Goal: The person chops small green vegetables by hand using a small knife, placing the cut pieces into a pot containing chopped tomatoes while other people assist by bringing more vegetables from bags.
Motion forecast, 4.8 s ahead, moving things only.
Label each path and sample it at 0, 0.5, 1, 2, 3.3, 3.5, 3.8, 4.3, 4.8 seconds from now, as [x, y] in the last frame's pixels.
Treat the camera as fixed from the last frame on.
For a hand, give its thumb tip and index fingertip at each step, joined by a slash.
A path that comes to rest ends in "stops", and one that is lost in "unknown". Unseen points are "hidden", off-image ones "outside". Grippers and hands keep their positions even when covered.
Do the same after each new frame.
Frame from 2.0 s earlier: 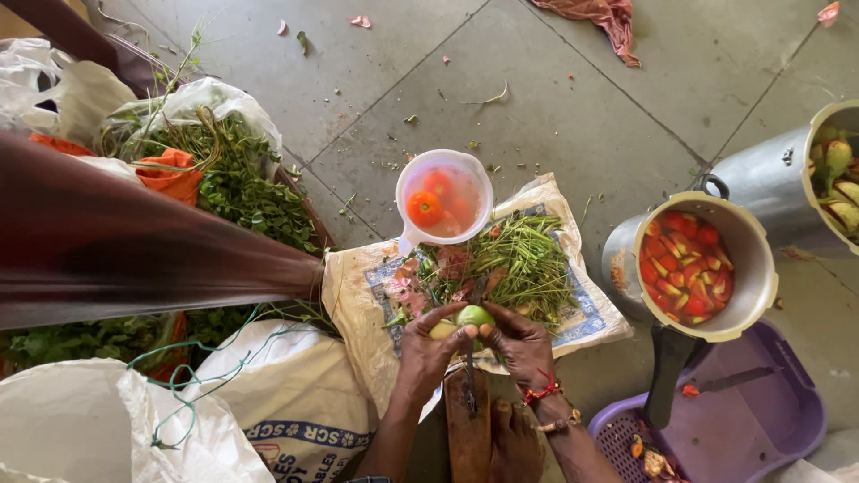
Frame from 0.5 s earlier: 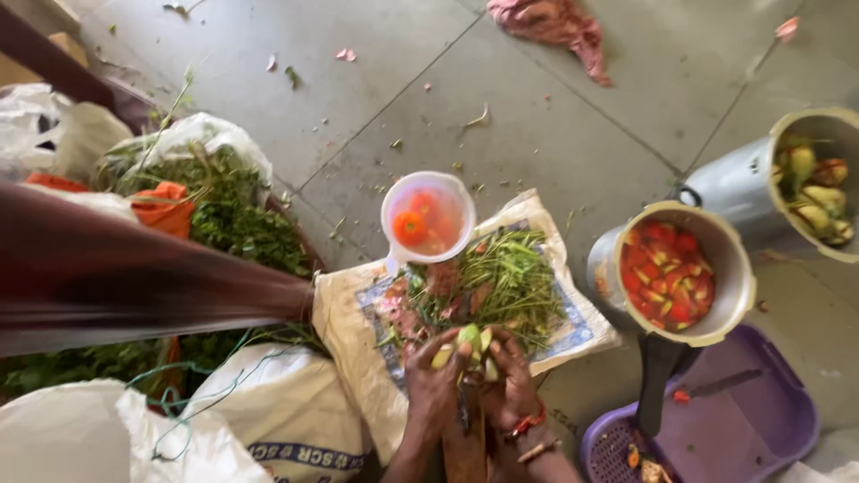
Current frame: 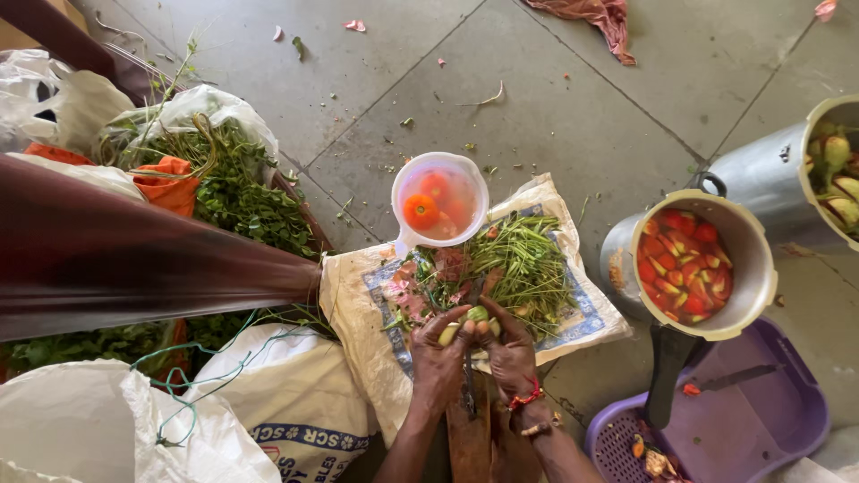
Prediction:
small green eggplant: hidden hidden hidden hidden [478, 334] [479, 324] [479, 321] [496, 315] [470, 319]
left hand: [471, 325]/[472, 308] [471, 309]/[469, 299] [464, 305]/[465, 297] [461, 322]/[459, 311] [471, 342]/[464, 316] [479, 332]/[468, 300] [482, 322]/[470, 296] [423, 312]/[432, 302] [470, 316]/[471, 307]
right hand: [478, 326]/[482, 298] [483, 312]/[485, 290] [476, 308]/[481, 289] [495, 338]/[495, 321] [490, 352]/[489, 315] [485, 343]/[490, 304] [480, 333]/[485, 302] [501, 327]/[504, 295] [489, 314]/[491, 305]

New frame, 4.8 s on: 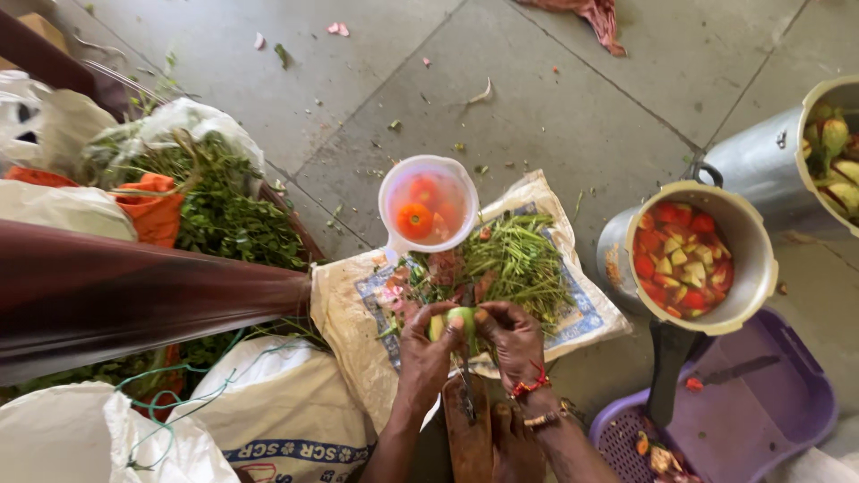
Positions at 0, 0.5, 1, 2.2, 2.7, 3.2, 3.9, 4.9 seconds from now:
small green eggplant: [460, 322] [464, 335] [457, 315] [456, 329] [462, 324] [469, 327] [489, 328] hidden
white woven sack with blue print: [255, 419] [255, 419] [255, 419] [255, 419] [255, 419] [255, 419] [255, 419] outside
left hand: [459, 320]/[461, 309] [465, 331]/[467, 324] [460, 307]/[463, 301] [451, 324]/[444, 313] [460, 319]/[457, 312] [457, 321]/[461, 311] [449, 313]/[448, 314] outside
right hand: [480, 314]/[482, 305] [486, 324]/[475, 310] [474, 314]/[476, 302] [614, 307]/[607, 294] [475, 322]/[474, 311] [489, 323]/[482, 309] [492, 315]/[490, 312] outside/[269, 471]

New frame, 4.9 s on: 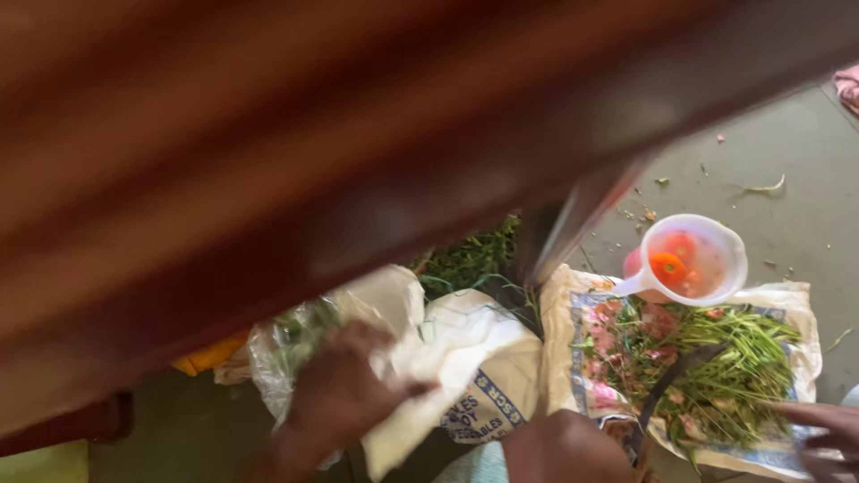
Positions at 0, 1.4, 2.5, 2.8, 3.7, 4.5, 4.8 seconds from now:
small green eggplant: hidden hidden hidden hidden hidden [582, 393] [614, 368]
white woven sack with blue print: [450, 369] [405, 392] [399, 352] stops
clear plastic bag of green eggplants: [295, 346] [295, 346] [275, 359] [280, 357] [275, 351] [259, 318] [259, 318]
left hand: [432, 384]/[398, 341] [357, 482]/[373, 463] [251, 401]/[243, 396] [289, 367]/[286, 358] [303, 332]/[304, 300] [576, 384]/[580, 380] [597, 365]/[589, 346]
right hand: [557, 301]/[560, 280] [499, 403]/[454, 387] [530, 400]/[491, 402] [530, 407]/[492, 410] [523, 426]/[486, 413] [579, 416]/[578, 361] [621, 385]/[625, 349]

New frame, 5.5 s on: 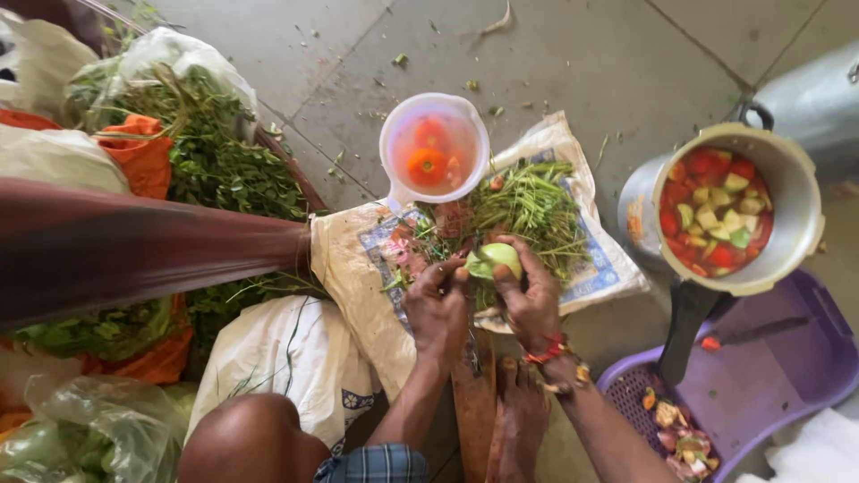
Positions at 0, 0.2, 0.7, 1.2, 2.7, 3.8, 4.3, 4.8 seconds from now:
small green eggplant: [494, 260] [490, 258] [504, 298] [483, 287] [493, 283] [460, 259] [462, 243] [498, 310]
left hand: [462, 276]/[462, 268] [451, 267]/[447, 266] [503, 318]/[483, 286] [482, 298]/[466, 269] [434, 274]/[444, 279] [458, 262]/[443, 266] [442, 270]/[421, 259] [446, 315]/[428, 302]
right hand: [500, 265]/[498, 243] [489, 256]/[490, 243] [531, 295]/[511, 279] [489, 302]/[495, 265] [521, 284]/[502, 263] [476, 248]/[472, 250] [497, 265]/[486, 254] [522, 308]/[506, 292]

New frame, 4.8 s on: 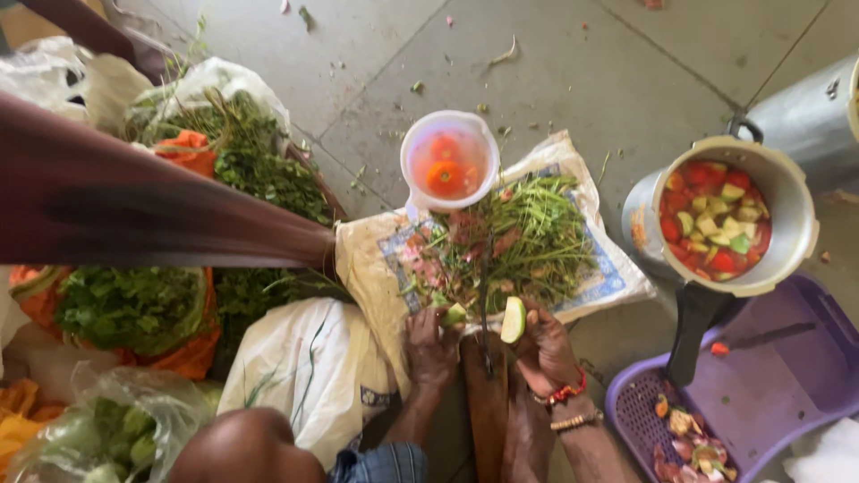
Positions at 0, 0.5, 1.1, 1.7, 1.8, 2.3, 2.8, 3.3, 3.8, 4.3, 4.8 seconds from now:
small green eggplant: [511, 319] [509, 311] [482, 280] [484, 295] [493, 294] [498, 291] [460, 301] [496, 290] [496, 283] [499, 281] [487, 276]
left hand: [461, 324]/[444, 311] [490, 312]/[490, 299] [484, 278]/[483, 270] [484, 289]/[483, 287] [485, 287]/[483, 286] [479, 288]/[482, 288] [457, 282]/[465, 271] [498, 297]/[495, 275] [493, 291]/[489, 278] [497, 290]/[491, 278] [479, 263]/[471, 278]
right hand: [535, 316]/[519, 302] [524, 304]/[516, 287] [500, 279]/[497, 271] [498, 297]/[493, 283] [498, 290]/[495, 279] [516, 279]/[501, 270] [722, 242]/[714, 237] [526, 312]/[522, 284] [500, 295]/[505, 271] [506, 286]/[502, 272] [497, 271]/[497, 275]

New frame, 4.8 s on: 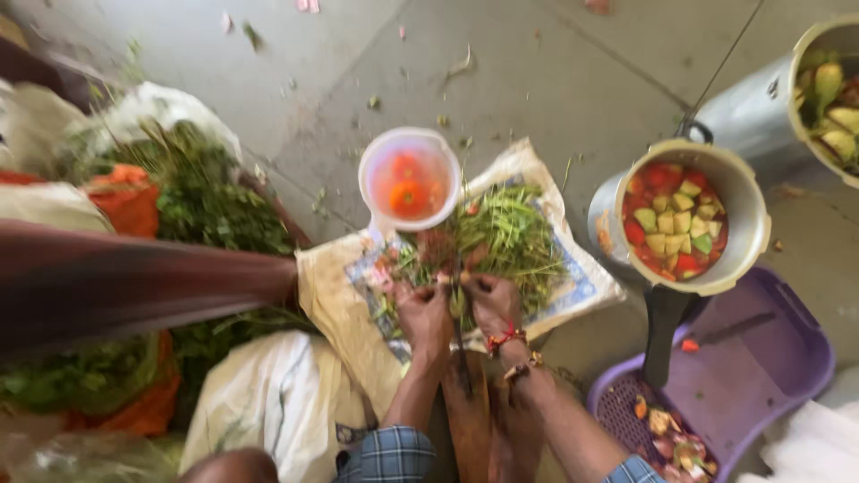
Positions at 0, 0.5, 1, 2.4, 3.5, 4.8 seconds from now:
green eggplant half: hidden hidden hidden hidden [437, 360] [467, 287]
left hand: [443, 270]/[438, 285] [439, 286]/[440, 289] [450, 308]/[452, 288] [448, 279]/[445, 268] [445, 357]/[429, 336] [463, 296]/[458, 272]
right hand: [463, 276]/[464, 279] [457, 287]/[457, 265] [464, 306]/[468, 278] [459, 275]/[457, 264] [626, 297]/[625, 286] [475, 299]/[474, 268]

